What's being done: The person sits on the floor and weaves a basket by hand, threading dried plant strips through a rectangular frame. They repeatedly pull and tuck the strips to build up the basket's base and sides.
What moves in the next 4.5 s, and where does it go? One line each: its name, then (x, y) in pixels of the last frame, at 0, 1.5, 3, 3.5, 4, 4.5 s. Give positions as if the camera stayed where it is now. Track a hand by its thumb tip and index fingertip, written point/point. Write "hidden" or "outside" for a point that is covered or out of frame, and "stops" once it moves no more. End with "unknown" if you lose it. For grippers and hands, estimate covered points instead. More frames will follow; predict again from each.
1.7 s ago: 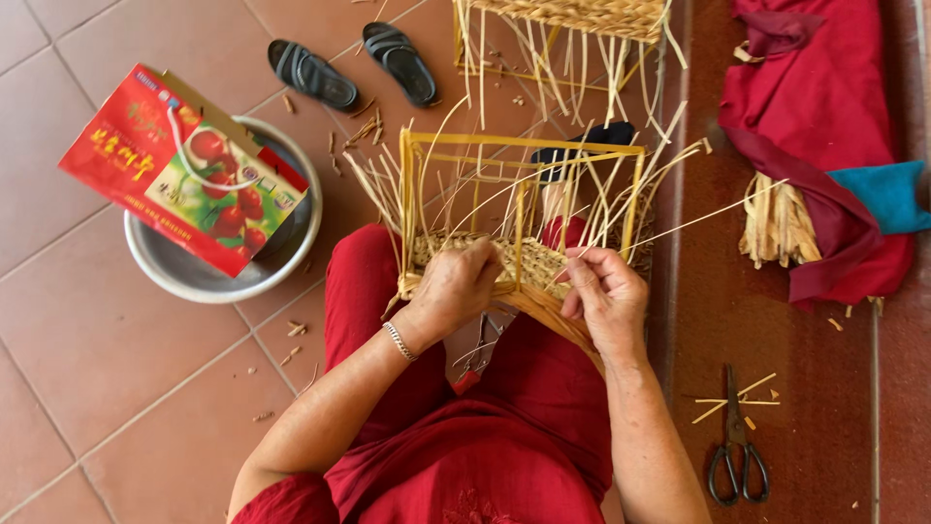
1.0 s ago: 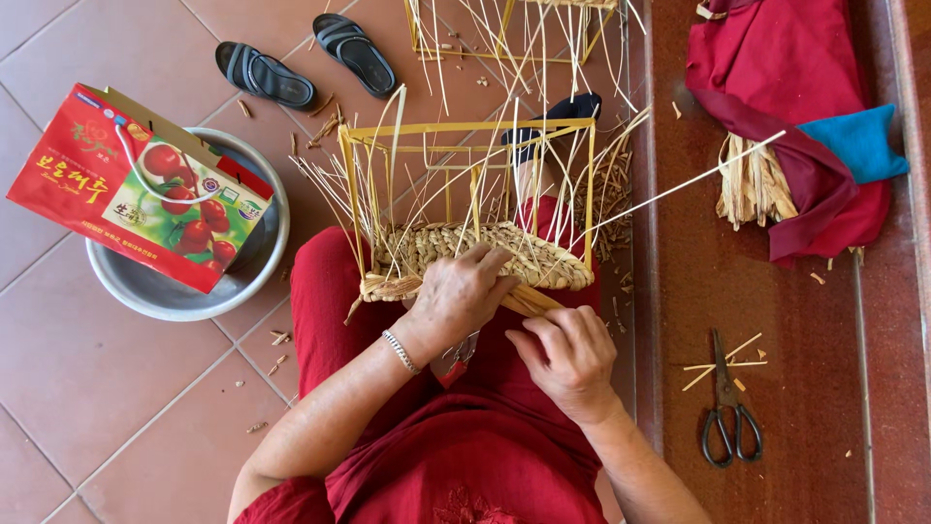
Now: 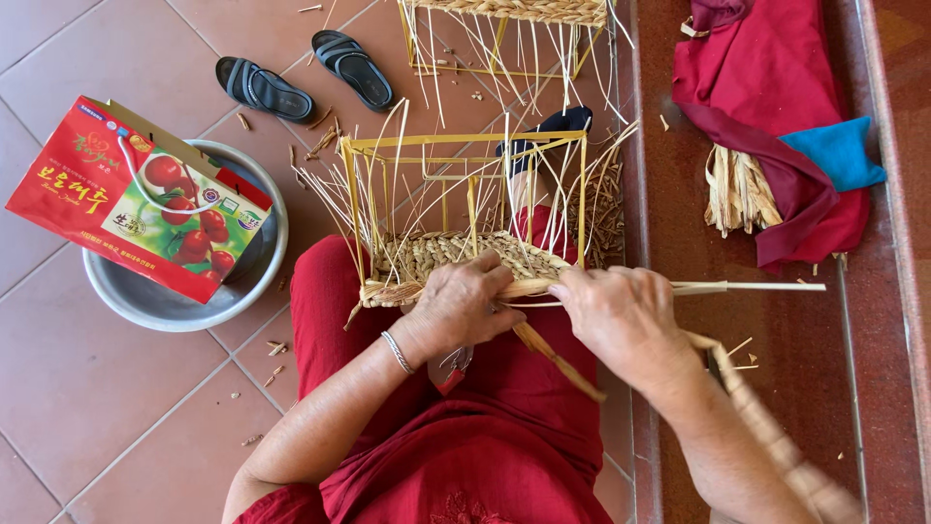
partly woven basket on yellow wire frame: (465, 226) (460, 224) (455, 224) (451, 223) (451, 224) (430, 223)
left hand: (513, 320)/(496, 296) (497, 270)/(500, 245) (531, 295)/(537, 254) (528, 308)/(524, 293) (509, 276)/(497, 273) (494, 264)/(490, 259)
right hand: (560, 291)/(575, 286) (520, 330)/(535, 316) (546, 277)/(556, 269) (540, 276)/(537, 288) (534, 284)/(559, 292) (569, 315)/(570, 313)

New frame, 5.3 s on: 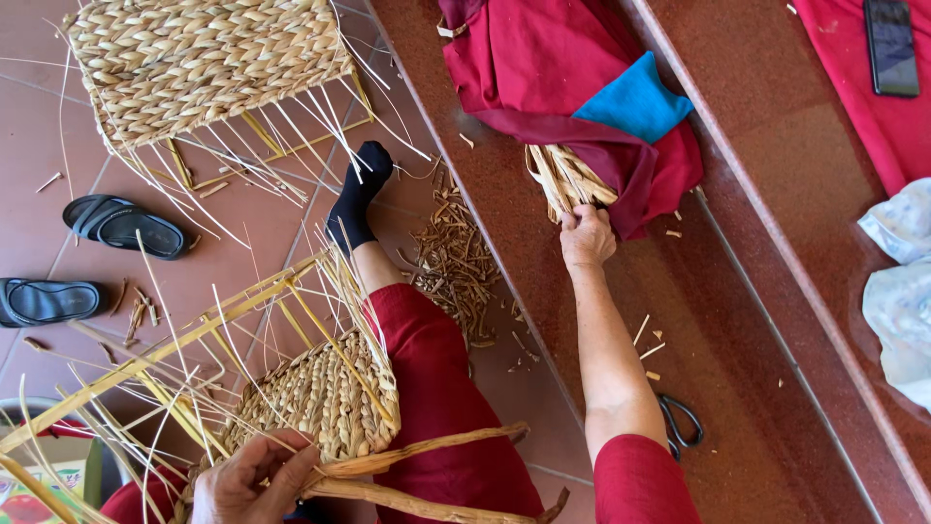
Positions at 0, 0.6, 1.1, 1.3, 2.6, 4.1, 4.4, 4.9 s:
partly woven basket on yellow wire frame: (247, 393) (261, 383) (277, 377) (276, 374) (286, 364) (269, 376) (264, 379) (279, 360)
dried plant strip: (556, 182) (552, 314) (443, 448) (421, 442) (464, 445) (445, 403) (446, 405) (460, 391)
left hand: (311, 453)/(305, 438) (346, 408)/(342, 406) (379, 429)/(373, 425) (379, 446)/(379, 435) (387, 375)/(394, 366) (388, 401)/(383, 384) (395, 401)/(389, 391) (402, 353)/(389, 357)
right hand: (560, 199)/(575, 196) (591, 382)/(600, 383) (437, 417)/(430, 393) (404, 415)/(406, 408) (421, 370)/(420, 343) (431, 349)/(440, 336) (409, 387)/(419, 361) (426, 370)/(448, 370)

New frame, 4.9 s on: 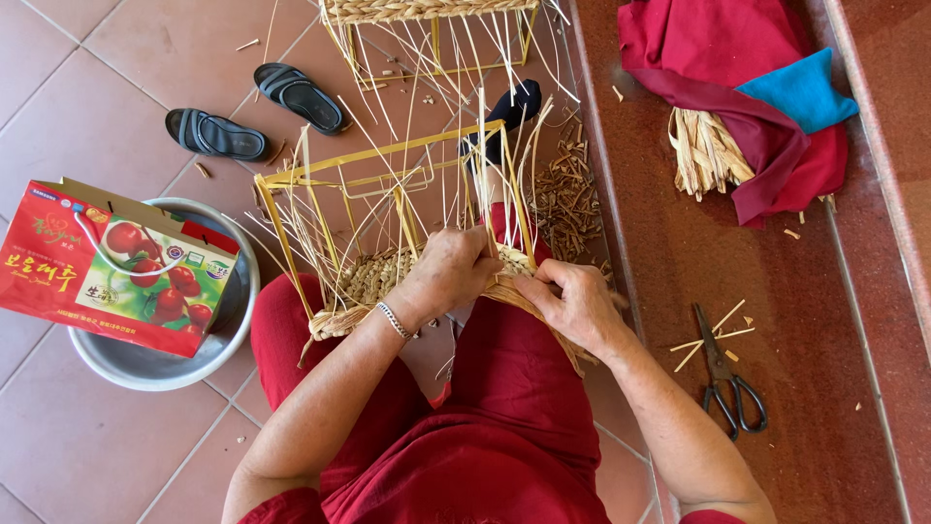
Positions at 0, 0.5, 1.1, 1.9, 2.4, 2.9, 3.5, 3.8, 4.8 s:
dried plant strip: (541, 313) (590, 282) hidden hidden hidden hidden hidden hidden hidden
left hand: (501, 264)/(487, 265) (495, 268)/(488, 263) (486, 266)/(470, 247) (489, 269)/(498, 246) (502, 273)/(494, 266) (536, 293)/(508, 269) (462, 315)/(462, 286) (464, 316)/(467, 290) (455, 315)/(459, 286)
right hand: (517, 285)/(534, 295) (548, 326)/(532, 331) (548, 264)/(548, 259) (557, 246)/(553, 239) (535, 249)/(526, 239) (525, 244)/(509, 233) (539, 235)/(533, 246) (568, 259)/(546, 258) (709, 248)/(676, 260)

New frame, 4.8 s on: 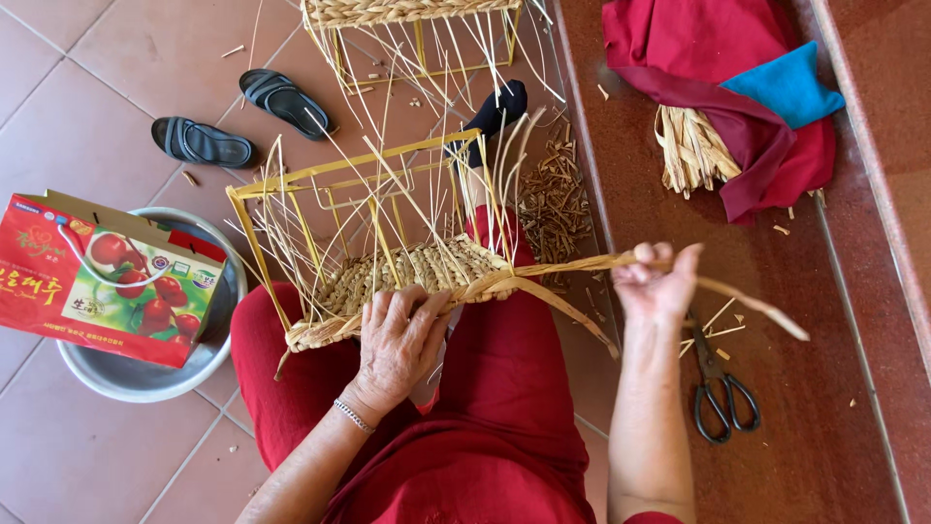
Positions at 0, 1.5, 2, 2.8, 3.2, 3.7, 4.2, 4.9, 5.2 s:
partly woven basket on yellow wire frame: (378, 245) (373, 241) (385, 238) (389, 243) (387, 240) (392, 240) (394, 240) stops
left hand: (443, 319)/(446, 290) (450, 298)/(441, 328) (511, 363)/(539, 335) (483, 257)/(484, 233) (465, 297)/(474, 278) (442, 270)/(466, 255) (488, 273)/(483, 239) (431, 299)/(424, 285) (444, 310)/(429, 317)
right hand: (700, 245)/(667, 258) (534, 262)/(528, 263) (511, 245)/(510, 232) (513, 247)/(508, 234) (519, 307)/(507, 276) (503, 260)/(499, 254) (509, 263)/(499, 252) (478, 269)/(485, 266) (486, 260)/(500, 263)

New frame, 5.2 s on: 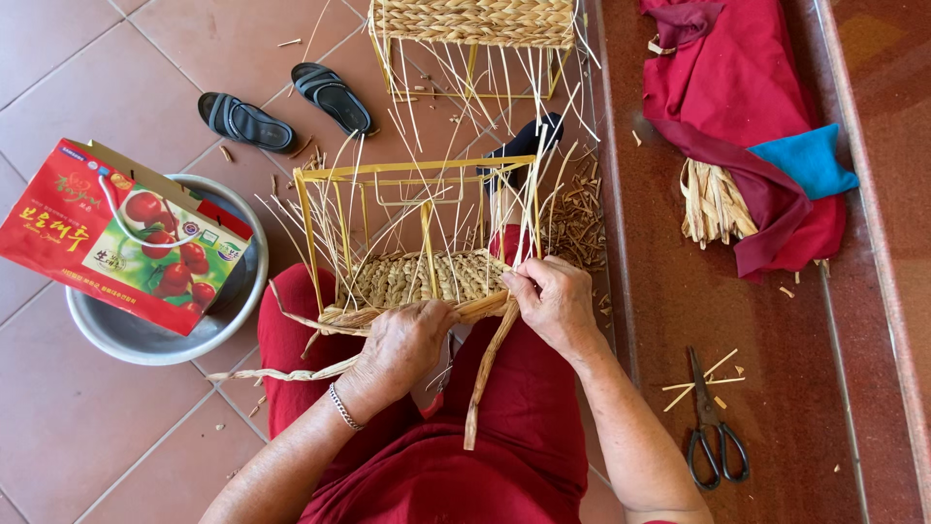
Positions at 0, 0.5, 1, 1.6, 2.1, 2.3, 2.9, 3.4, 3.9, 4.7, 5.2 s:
partly woven basket on yellow wire frame: (425, 245) (425, 244) (428, 243) (425, 244) (428, 247) (413, 245) (374, 263) (363, 264) (410, 248) (437, 242) (441, 243)
dried plant strip: hidden hidden hidden hidden hidden hidden hidden (666, 219) (593, 272) (437, 279) (337, 309)
left hand: (456, 318)/(440, 322) (485, 365)/(504, 329) (475, 274)/(479, 245) (474, 305)/(480, 289) (434, 306)/(412, 307) (410, 299)/(385, 302) (349, 316)/(332, 316) (343, 328)/(330, 324) (408, 329)/(411, 312) (98, 337)/(72, 321) (491, 301)/(485, 293)
right hand: (504, 275)/(517, 281) (502, 278)/(493, 269) (512, 289)/(505, 277) (496, 286)/(492, 282) (493, 275)/(499, 275) (485, 275)/(492, 269) (669, 236)/(680, 232) (661, 237)/(669, 240) (548, 383)/(557, 379) (504, 280)/(509, 265) (521, 306)/(525, 297)

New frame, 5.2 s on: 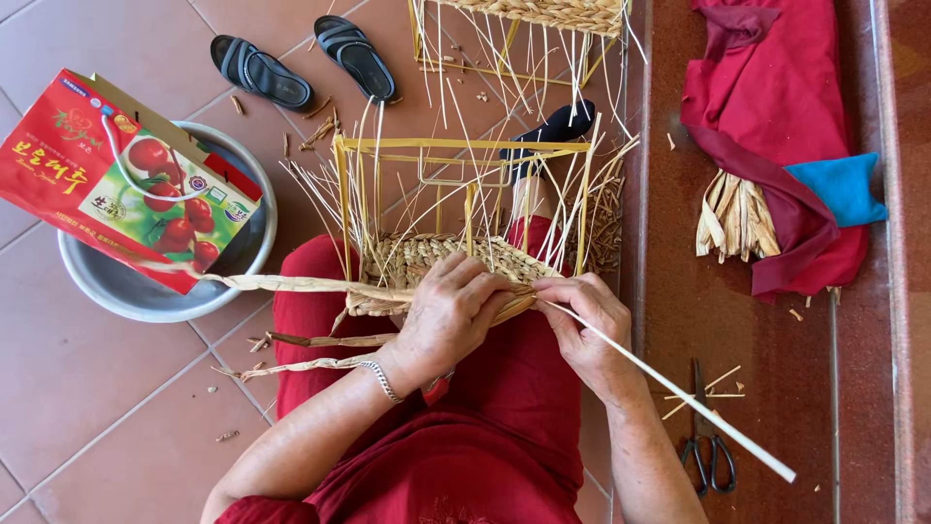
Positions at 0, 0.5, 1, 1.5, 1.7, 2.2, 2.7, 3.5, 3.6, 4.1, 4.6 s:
dried plant strip: (349, 287) (359, 293) (369, 291) (382, 278) (377, 287) (375, 314) hidden hidden hidden hidden hidden
left hand: (508, 295)/(503, 287) (515, 295)/(509, 291) (444, 326)/(455, 304) (467, 334)/(493, 303) (480, 278)/(478, 261) (448, 298)/(486, 308) (425, 297)/(419, 265) (377, 339)/(386, 295) (435, 370)/(439, 320) (420, 307)/(433, 267) (432, 276)/(434, 256)
right hand: (537, 303)/(543, 294) (527, 278)/(533, 272) (517, 289)/(505, 277) (515, 278)/(514, 267) (518, 282)/(516, 272) (502, 279)/(498, 261) (474, 296)/(481, 273) (495, 266)/(507, 253) (496, 268)/(487, 265) (473, 297)/(475, 283) (499, 256)/(508, 236)

